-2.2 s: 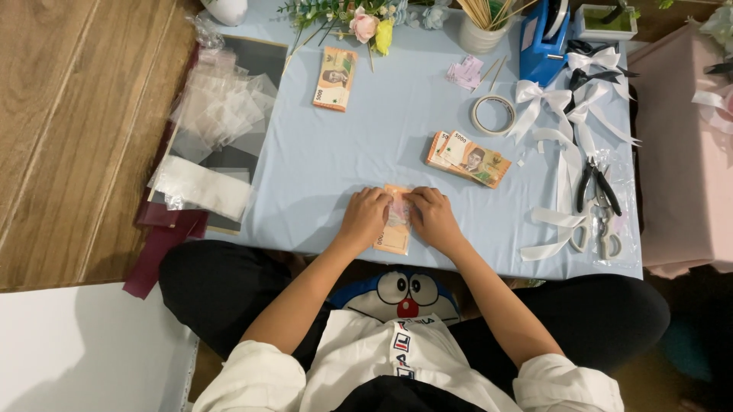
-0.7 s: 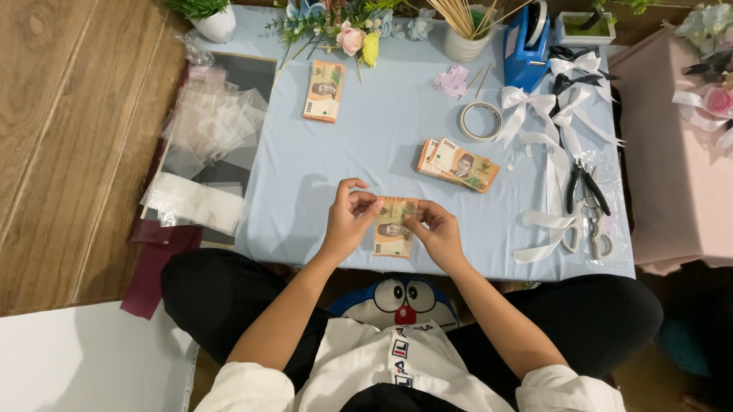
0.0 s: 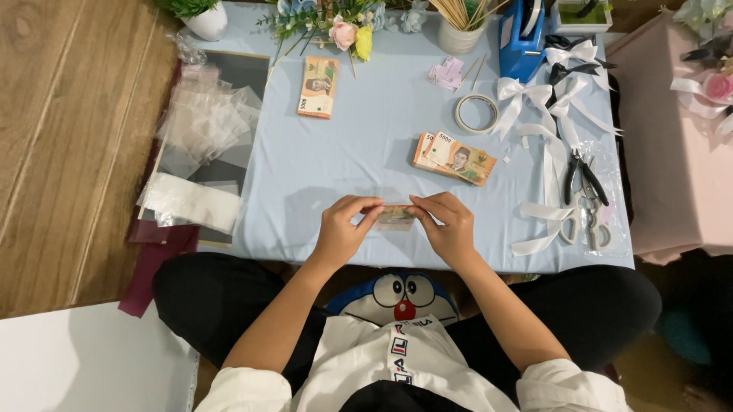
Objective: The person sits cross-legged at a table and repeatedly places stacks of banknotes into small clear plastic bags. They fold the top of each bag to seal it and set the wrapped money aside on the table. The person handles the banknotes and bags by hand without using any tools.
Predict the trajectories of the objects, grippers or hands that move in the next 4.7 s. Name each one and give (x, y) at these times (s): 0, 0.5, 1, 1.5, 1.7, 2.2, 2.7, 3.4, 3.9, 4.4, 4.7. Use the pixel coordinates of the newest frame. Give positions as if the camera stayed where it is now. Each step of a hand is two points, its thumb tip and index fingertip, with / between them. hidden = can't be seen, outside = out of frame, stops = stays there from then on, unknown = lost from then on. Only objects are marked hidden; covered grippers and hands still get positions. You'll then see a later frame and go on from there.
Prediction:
orange banknote in clear sleeve: (396, 216) (390, 213) (393, 239) (347, 185) (292, 135) (322, 91) stops
left hand: (379, 208)/(383, 200) (374, 210)/(374, 212) (378, 210)/(374, 196) (339, 172)/(335, 169) (283, 117)/(277, 116) (310, 68)/(296, 59) (334, 76)/(327, 58) (269, 109)/(254, 79) (202, 157)/(174, 138) (187, 133)/(186, 131) (186, 123)/(185, 122)
right hand: (410, 207)/(412, 199) (407, 212)/(407, 213) (405, 226)/(409, 226) (448, 195)/(448, 198) (497, 186)/(495, 190) (509, 194)/(507, 193) (506, 195)/(500, 194) (504, 190)/(500, 192) stops

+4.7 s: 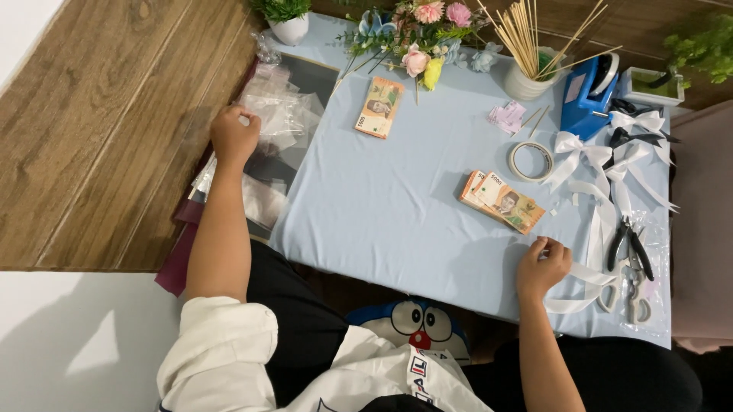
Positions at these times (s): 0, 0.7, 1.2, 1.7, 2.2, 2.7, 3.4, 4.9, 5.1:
clear plastic sleeve: (263, 121) (403, 202) (451, 248) (445, 250) (442, 252) (443, 254) (439, 259) (404, 217) (413, 225)
left hand: (253, 118)/(251, 117) (378, 191)/(383, 196) (416, 233)/(398, 193) (435, 261)/(438, 254) (437, 262)/(438, 257) (441, 262)/(440, 259) (429, 251)/(429, 249) (421, 235)/(432, 233) (430, 248)/(430, 231)
right hand: (546, 242)/(542, 244) (512, 236)/(513, 229) (461, 257)/(468, 230) (452, 260)/(456, 252) (441, 262)/(445, 258) (448, 260)/(447, 259) (473, 247)/(475, 244) (440, 270)/(438, 271) (440, 269)/(438, 269)

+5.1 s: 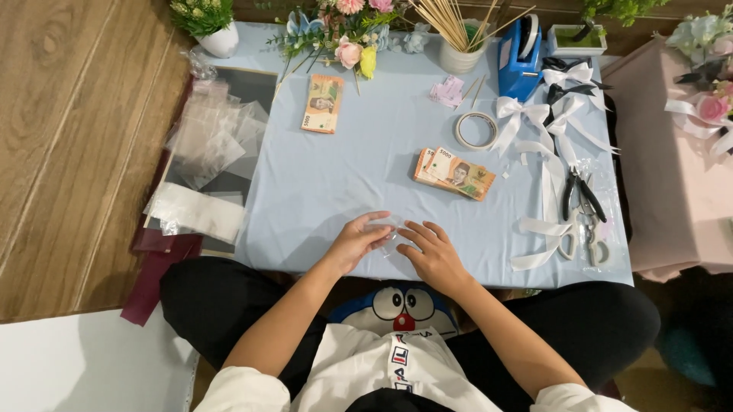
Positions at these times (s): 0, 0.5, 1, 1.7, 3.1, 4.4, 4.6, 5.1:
clear plastic sleeve: (369, 209) (346, 194) (347, 192) (337, 192) (326, 192) (330, 183) (332, 182) (339, 183)
orange 5000 banknote: (460, 173) (460, 173) (460, 172) (445, 188) (404, 222) (396, 227) stops
left hand: (390, 229)/(389, 213) (371, 214)/(364, 199) (371, 216)/(362, 200) (362, 203)/(352, 192) (361, 199)/(352, 192) (372, 205)/(363, 193) (375, 206)/(366, 195) (379, 209)/(369, 198)
right hand: (401, 247)/(399, 248) (477, 194)/(494, 185) (477, 182)/(498, 179) (460, 206)/(465, 212) (414, 238)/(421, 245) stops

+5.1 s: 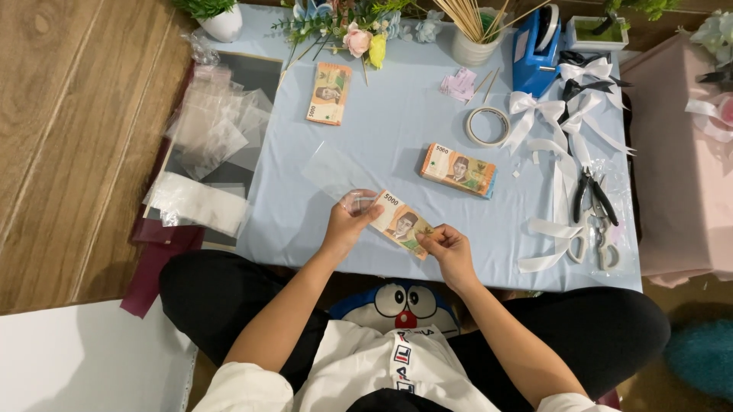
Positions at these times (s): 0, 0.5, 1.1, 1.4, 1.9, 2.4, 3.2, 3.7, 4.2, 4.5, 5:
clear plastic sleeve: (345, 179) (350, 186) (357, 195) (361, 198) (373, 202) (388, 205) (396, 204) (398, 202) (400, 205) (391, 213) (395, 211)
orange 5000 banknote: (402, 224) (396, 220) (395, 221) (394, 220) (394, 221) (402, 216) (404, 210) (404, 208) (403, 209) (395, 215) (397, 213)
left hand: (385, 207)/(375, 195) (391, 213)/(380, 203) (391, 210)/(378, 205) (397, 213)/(386, 211) (403, 214)/(390, 213) (416, 240)/(403, 226) (412, 235)/(407, 239) (420, 248)/(416, 249) (423, 257)/(419, 258) (423, 260)/(422, 260) (426, 265)/(424, 265)
right hand: (417, 237)/(425, 240) (410, 234)/(419, 238) (410, 232)/(416, 231) (408, 232)/(413, 229) (402, 232)/(411, 230) (408, 227)/(416, 227) (415, 231)/(417, 238) (420, 230)/(422, 236) (418, 227)/(423, 235) (412, 227)/(417, 226) (414, 227)/(421, 230)

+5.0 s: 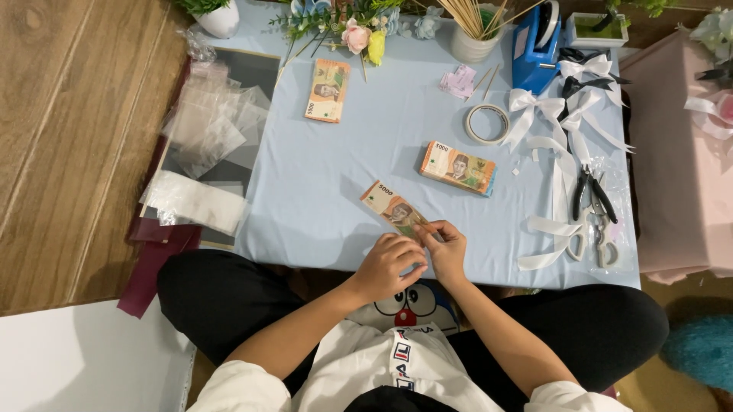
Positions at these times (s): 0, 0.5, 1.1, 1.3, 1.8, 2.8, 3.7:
clear plastic sleeve: (394, 209) (403, 212) (401, 206) (332, 152) (399, 225) (394, 225) (390, 231)
orange 5000 banknote: (396, 212) (405, 212) (401, 206) (332, 152) (399, 225) (394, 225) (390, 233)
left hand: (426, 264)/(424, 264) (371, 202)/(361, 181) (367, 201)/(363, 198) (306, 173)/(309, 178) (385, 249)/(379, 265) (378, 243)/(374, 257) (380, 255)/(372, 251)
right hand: (413, 226)/(420, 228) (418, 226)/(430, 228) (434, 216)/(435, 215) (456, 205)/(451, 204) (412, 249)/(393, 249) (400, 222)/(389, 217) (413, 224)/(402, 208)

